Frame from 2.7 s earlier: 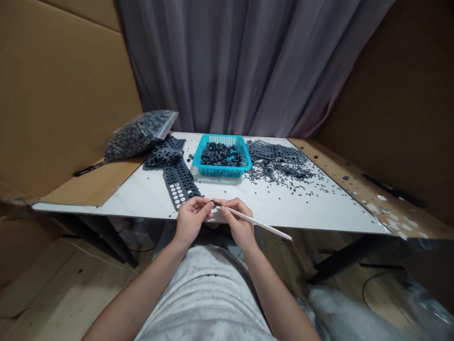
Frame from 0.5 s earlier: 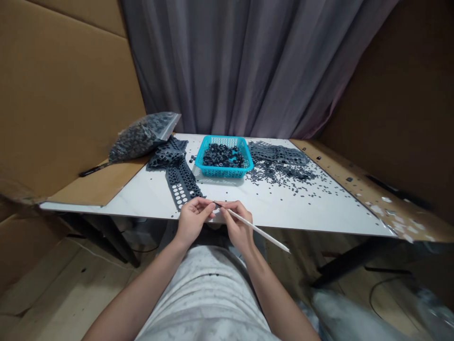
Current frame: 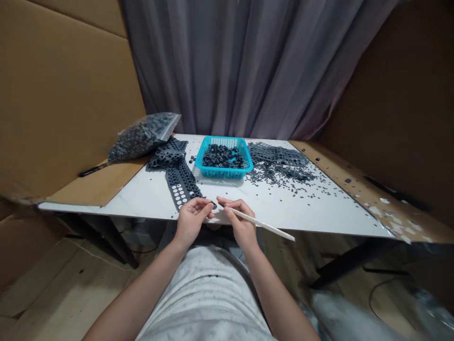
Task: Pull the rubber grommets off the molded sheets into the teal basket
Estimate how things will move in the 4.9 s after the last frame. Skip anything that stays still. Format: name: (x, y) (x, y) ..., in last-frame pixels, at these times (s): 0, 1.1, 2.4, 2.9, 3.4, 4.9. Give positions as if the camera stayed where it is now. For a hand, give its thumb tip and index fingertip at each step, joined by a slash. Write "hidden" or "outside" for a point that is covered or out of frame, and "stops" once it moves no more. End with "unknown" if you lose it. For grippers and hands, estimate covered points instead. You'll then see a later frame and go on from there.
long white-handled trimming knife: (258, 223) (255, 226) (256, 227) (256, 229) (251, 222) (249, 226)
left hand: (215, 203)/(211, 204) (215, 204)/(210, 204) (219, 210)/(215, 208) (220, 212)/(220, 204) (219, 204)/(216, 216) (218, 208)/(209, 218)

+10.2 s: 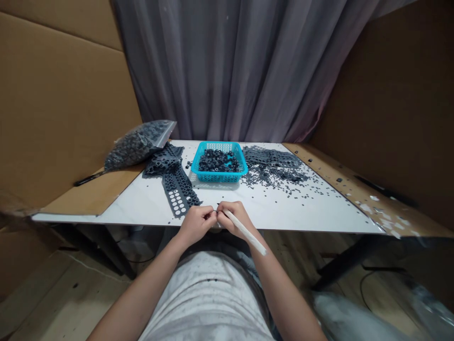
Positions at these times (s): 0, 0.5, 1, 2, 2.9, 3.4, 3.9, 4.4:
long white-handled trimming knife: (243, 229) (244, 229) (244, 233) (242, 235) (256, 211) (251, 214) (252, 226) (251, 239)
left hand: (214, 213)/(206, 223) (213, 213)/(205, 223) (214, 206)/(215, 223) (213, 206)/(214, 205) (216, 204)/(212, 205) stops
right hand: (219, 214)/(219, 220) (219, 214)/(218, 218) (214, 214)/(212, 209) (214, 209)/(215, 206) (227, 205)/(226, 202) (221, 210)/(220, 209) (220, 212)/(219, 210) (221, 213)/(219, 210)

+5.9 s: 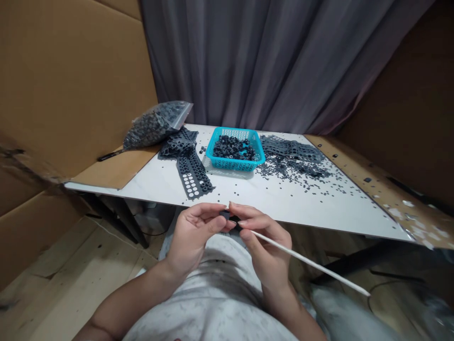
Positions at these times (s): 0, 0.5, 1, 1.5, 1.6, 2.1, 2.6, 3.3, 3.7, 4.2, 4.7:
long white-handled trimming knife: (298, 257) (298, 242) (296, 249) (299, 242) (293, 235) (299, 249) (301, 253) (302, 263) (294, 261) (284, 254) (285, 261)
small black rubber grommet: (226, 216) (226, 218) (227, 219) (233, 221) (233, 222) (230, 226) (229, 225) (229, 222) (228, 215) (227, 209) (223, 211)
left hand: (228, 219)/(223, 209) (229, 224)/(220, 204) (229, 222)/(220, 205) (230, 220)/(222, 203) (230, 222)/(223, 204) (230, 231)/(223, 206) (232, 228)/(220, 210) (227, 229)/(220, 220) (229, 216)/(230, 208) (223, 207)/(224, 208) (220, 210)/(221, 213)
right hand: (241, 229)/(240, 228) (239, 224)/(237, 223) (237, 226)/(236, 224) (243, 222)/(242, 221) (244, 223)/(242, 222) (240, 231)/(239, 229) (245, 235)/(245, 232) (242, 235)/(241, 233) (239, 225)/(236, 223) (235, 215)/(233, 214) (233, 219)/(230, 218)

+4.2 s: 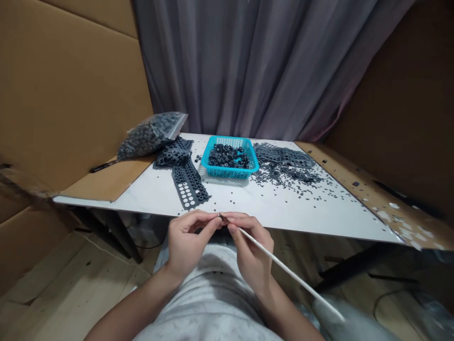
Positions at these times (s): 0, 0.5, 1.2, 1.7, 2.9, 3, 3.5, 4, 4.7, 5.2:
long white-handled trimming knife: (280, 264) (282, 272) (281, 250) (286, 262) (289, 277) (289, 276) (285, 277) (285, 279) (278, 248) (284, 262)
small black rubber grommet: (223, 220) (219, 222) (219, 225) (220, 226) (225, 230) stops
left hand: (219, 218)/(220, 219) (216, 222)/(217, 224) (217, 224)/(217, 226) (218, 224)/(217, 226) (221, 228)/(221, 231) stops
right hand: (231, 226)/(229, 225) (229, 230)/(226, 230) (231, 231)/(231, 232) (232, 233)/(231, 234) (233, 239)/(231, 235) (232, 239)/(230, 236) (235, 238)/(233, 235) (233, 235)/(232, 231) (235, 232)/(234, 232) (232, 236)/(232, 234)

